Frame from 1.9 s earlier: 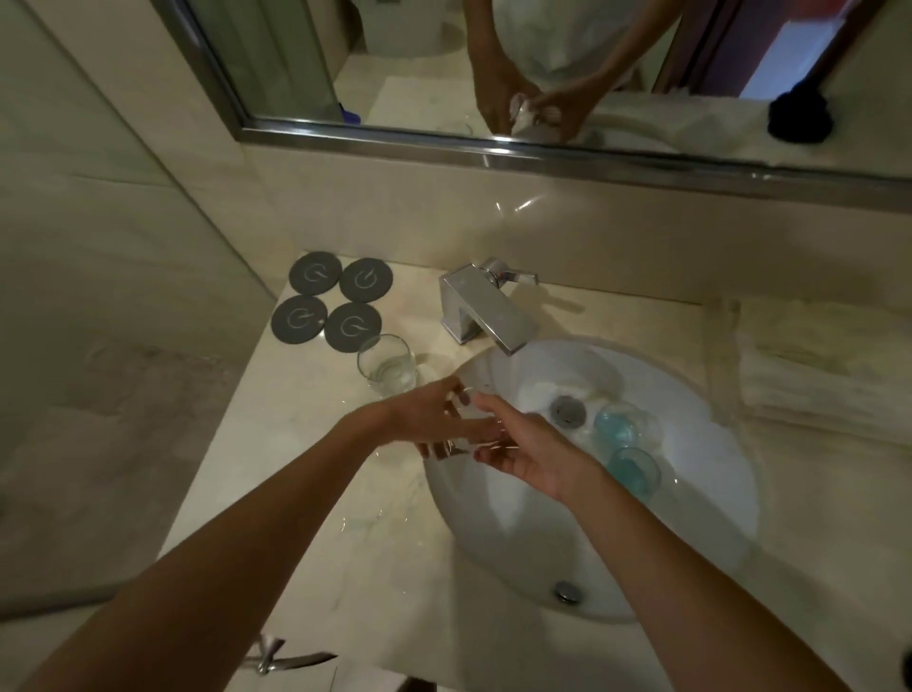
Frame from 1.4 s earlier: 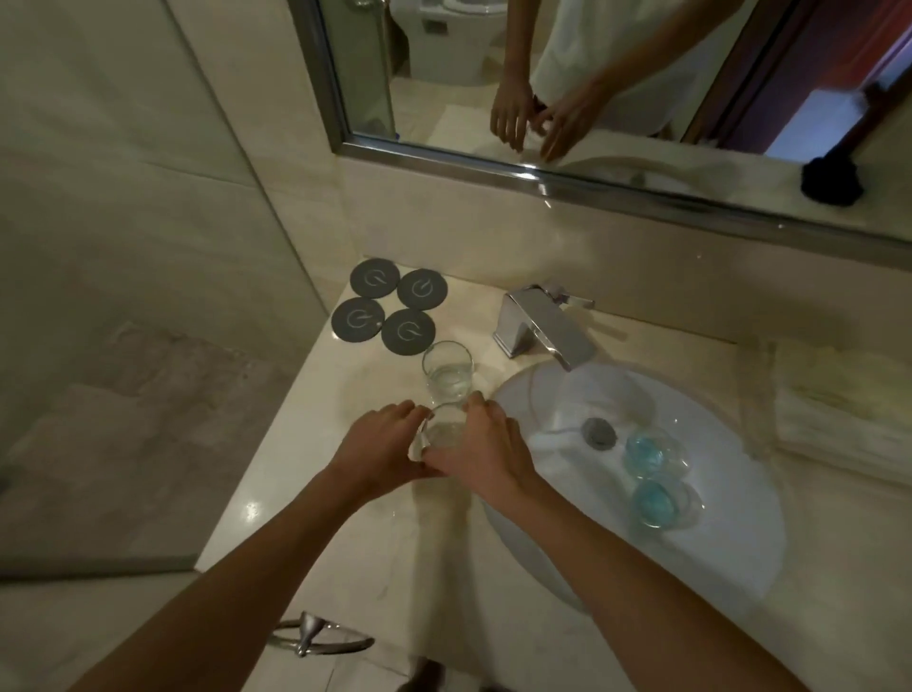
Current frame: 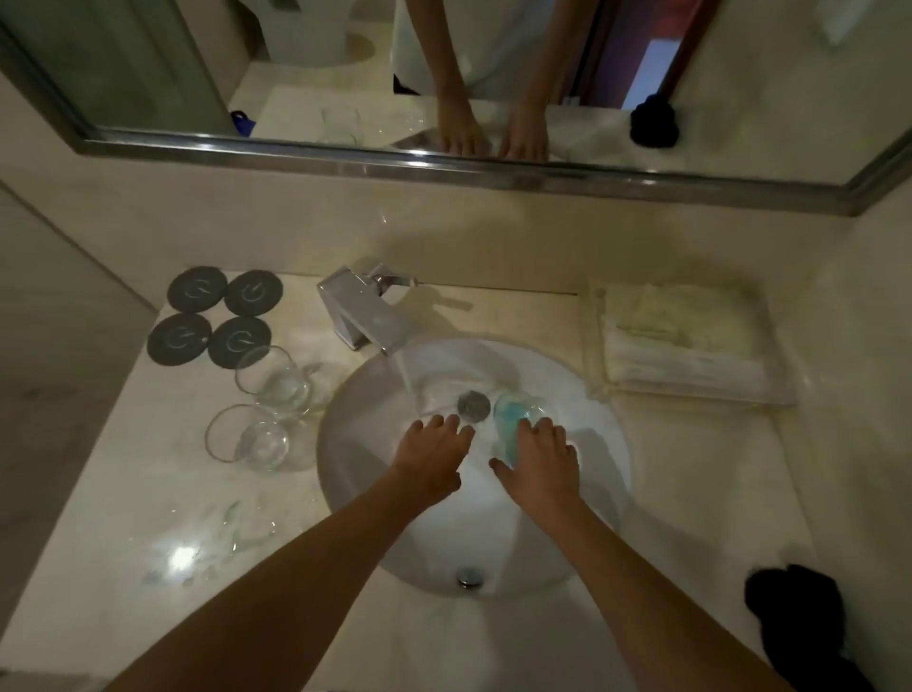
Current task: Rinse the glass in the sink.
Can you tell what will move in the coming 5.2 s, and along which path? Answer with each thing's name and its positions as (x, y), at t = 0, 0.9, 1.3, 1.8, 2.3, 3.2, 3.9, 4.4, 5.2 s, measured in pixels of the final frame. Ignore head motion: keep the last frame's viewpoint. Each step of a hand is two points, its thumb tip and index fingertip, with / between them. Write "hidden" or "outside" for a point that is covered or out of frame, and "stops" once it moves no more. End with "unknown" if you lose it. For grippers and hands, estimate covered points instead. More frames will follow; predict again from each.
clear drinking glass: (527, 448) (462, 443) (412, 384) (415, 393) (407, 387) (411, 392) (403, 422) (412, 403) (410, 386)
left hand: (452, 465)/(461, 425) (432, 437)/(412, 429) (401, 401)/(391, 391) (378, 390)/(383, 384) (388, 386)/(388, 382) (401, 384)/(412, 388) (401, 371)/(388, 425) (401, 368)/(405, 380) (401, 363)/(417, 380)
right hand: (491, 456)/(522, 417) (435, 461)/(472, 415) (385, 408)/(421, 360) (392, 415)/(425, 380) (385, 411)/(418, 375) (372, 409)/(417, 367) (402, 390)/(398, 412) (417, 373)/(403, 395) (419, 365)/(414, 363)

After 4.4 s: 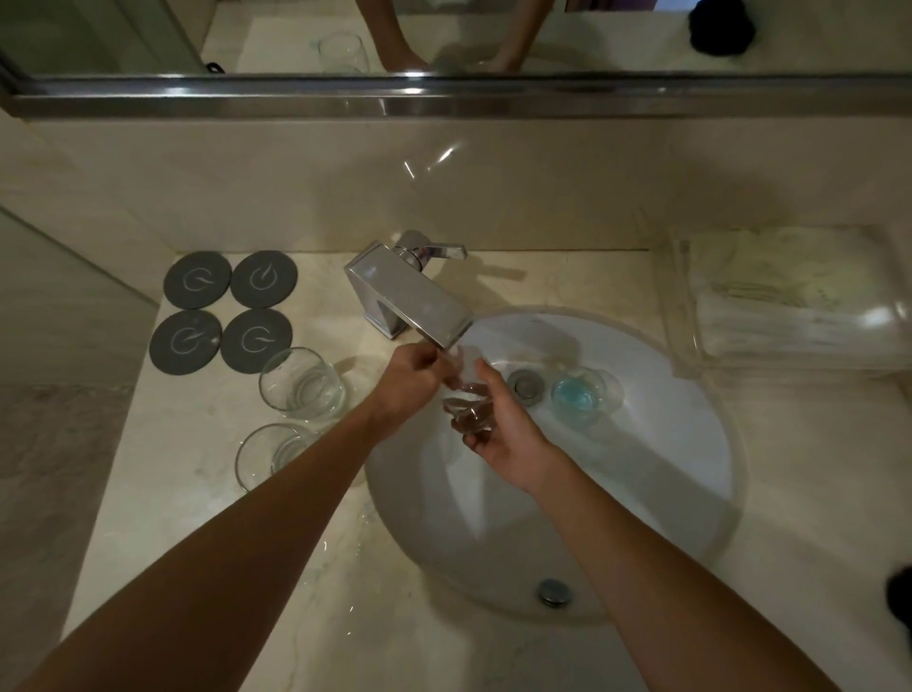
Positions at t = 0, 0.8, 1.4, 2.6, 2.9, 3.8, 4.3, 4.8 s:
clear drinking glass: (467, 399) (463, 378) (475, 380) (463, 375) (471, 365) (476, 361) (470, 390) (460, 386)
left hand: (452, 358)/(459, 374) (450, 352)/(470, 371) (492, 389)/(478, 395) (447, 358)/(435, 346) (462, 402)/(472, 386) (448, 391)/(469, 389) (454, 368)/(451, 372) (440, 378)/(433, 365)
right hand: (471, 363)/(454, 389) (473, 354)/(466, 352) (492, 372)/(474, 382) (461, 365)/(477, 365) (463, 351)/(484, 348) (459, 349)/(481, 354) (471, 362)/(456, 380) (467, 397)/(456, 381)

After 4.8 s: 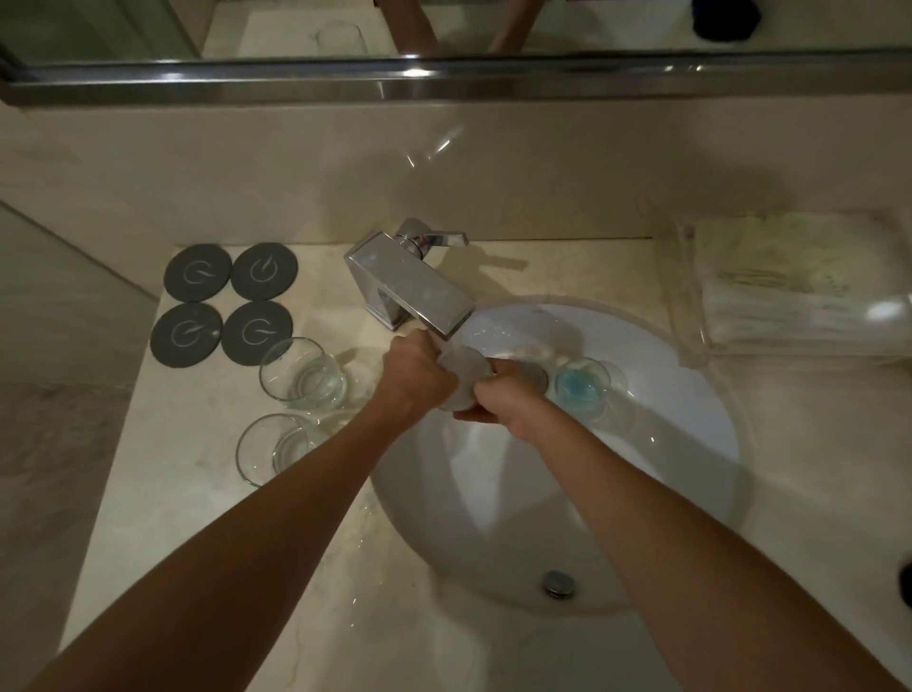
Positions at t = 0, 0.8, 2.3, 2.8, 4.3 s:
clear drinking glass: (462, 377) (456, 356) (464, 369) (464, 365) (336, 543)
left hand: (442, 369)/(434, 356) (428, 359)/(440, 346) (433, 359)/(442, 346) (424, 375)/(435, 373) (287, 570)/(321, 523)
right hand: (469, 388)/(458, 372) (447, 382)/(442, 370) (479, 370)/(472, 359) (442, 374)/(464, 334) (279, 606)/(351, 500)

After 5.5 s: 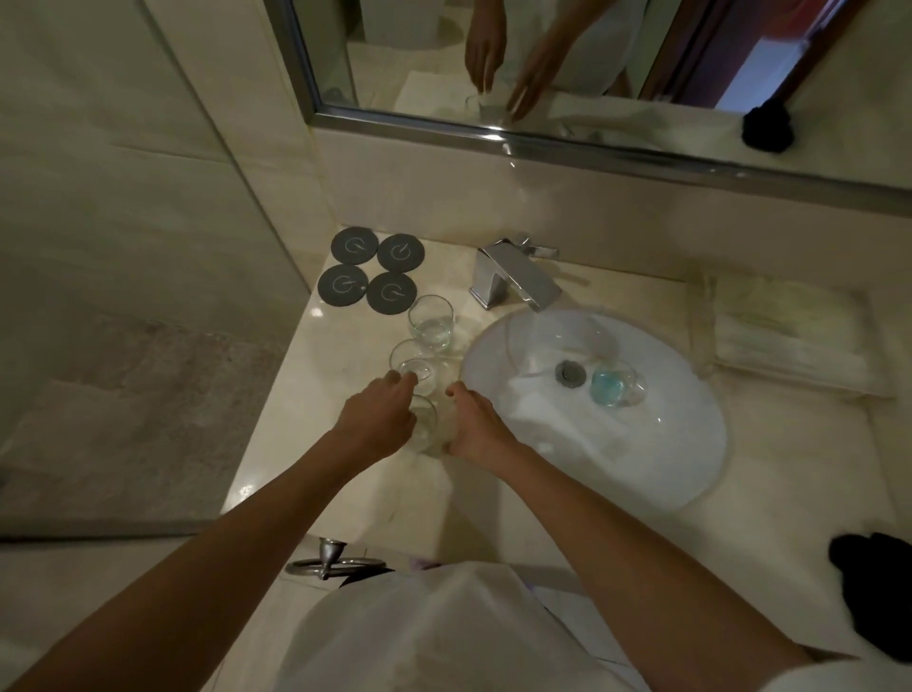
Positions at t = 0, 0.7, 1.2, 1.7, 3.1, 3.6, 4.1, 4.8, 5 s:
clear drinking glass: (419, 424) (401, 420) stops
clear drinking glass: (610, 385) (610, 383) (602, 389) (531, 365) (535, 352) (533, 355) (535, 352) (539, 376) (532, 395)
left hand: (407, 410)/(411, 379) (550, 382)/(552, 370) (543, 380)/(545, 374) (540, 345)/(523, 342) (511, 331)/(518, 333) (530, 327)/(540, 314) (541, 325)/(547, 314) (531, 336)/(543, 351) (535, 358)/(533, 354)
right hand: (438, 447)/(447, 394) (609, 395)/(624, 370) (591, 399)/(618, 365) (528, 367)/(547, 336) (519, 356)/(549, 328) (517, 346)/(545, 330) (550, 327)/(543, 329) (531, 357)/(553, 352) (546, 355)/(529, 380)

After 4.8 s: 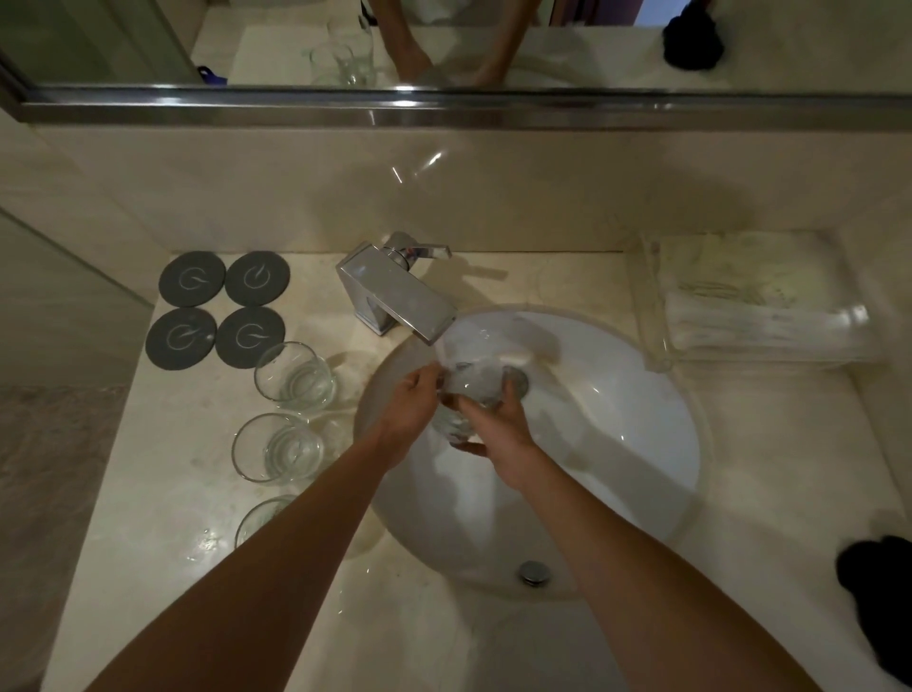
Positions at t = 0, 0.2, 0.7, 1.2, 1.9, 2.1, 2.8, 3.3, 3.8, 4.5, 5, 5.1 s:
clear drinking glass: (469, 398) (466, 422) (454, 408) (449, 376) (460, 365) (468, 372) (455, 381) (459, 362) (449, 363) (452, 362) (443, 374) (448, 376)
left hand: (437, 367)/(458, 380) (449, 391)/(449, 382) (441, 371)/(437, 396) (435, 364)/(430, 389) (455, 330)/(463, 371) (474, 347)/(472, 380) (443, 359)/(437, 365) (446, 383)/(463, 364) (424, 352)/(434, 340) (441, 373)/(447, 350) (421, 349)/(418, 336) (422, 351)/(423, 341)
right hand: (442, 394)/(474, 375) (461, 387)/(450, 415) (452, 371)/(437, 413) (474, 357)/(445, 366) (474, 341)/(459, 346) (477, 342)/(461, 357) (470, 358)/(454, 377) (482, 347)/(459, 353) (449, 345)/(463, 346) (453, 356)/(468, 349) (454, 382)/(443, 353) (453, 388)/(446, 364)

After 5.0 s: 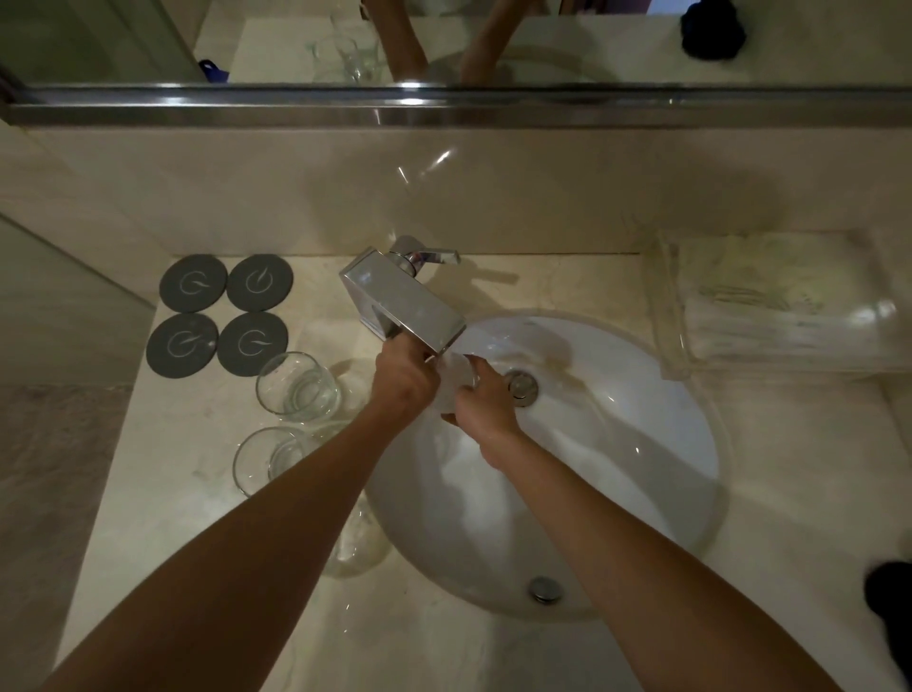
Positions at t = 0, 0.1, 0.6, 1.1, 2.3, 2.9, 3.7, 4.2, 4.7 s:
clear drinking glass: (452, 382) (456, 384) (450, 373) (461, 378) (452, 363) (446, 364) (462, 368) (483, 434) (513, 433)
left hand: (429, 356)/(425, 343) (429, 359)/(430, 349) (453, 361)/(461, 372) (458, 382)/(466, 351) (448, 342)/(472, 352) (439, 321)/(463, 349) (452, 363)/(459, 349) (478, 382)/(473, 416) (472, 418)/(472, 411)
right hand: (462, 391)/(451, 360) (462, 397)/(454, 371) (453, 378)/(439, 386) (457, 390)/(454, 393) (425, 390)/(451, 347) (415, 395)/(458, 341) (434, 399)/(472, 361) (481, 397)/(459, 442) (480, 430)/(521, 409)

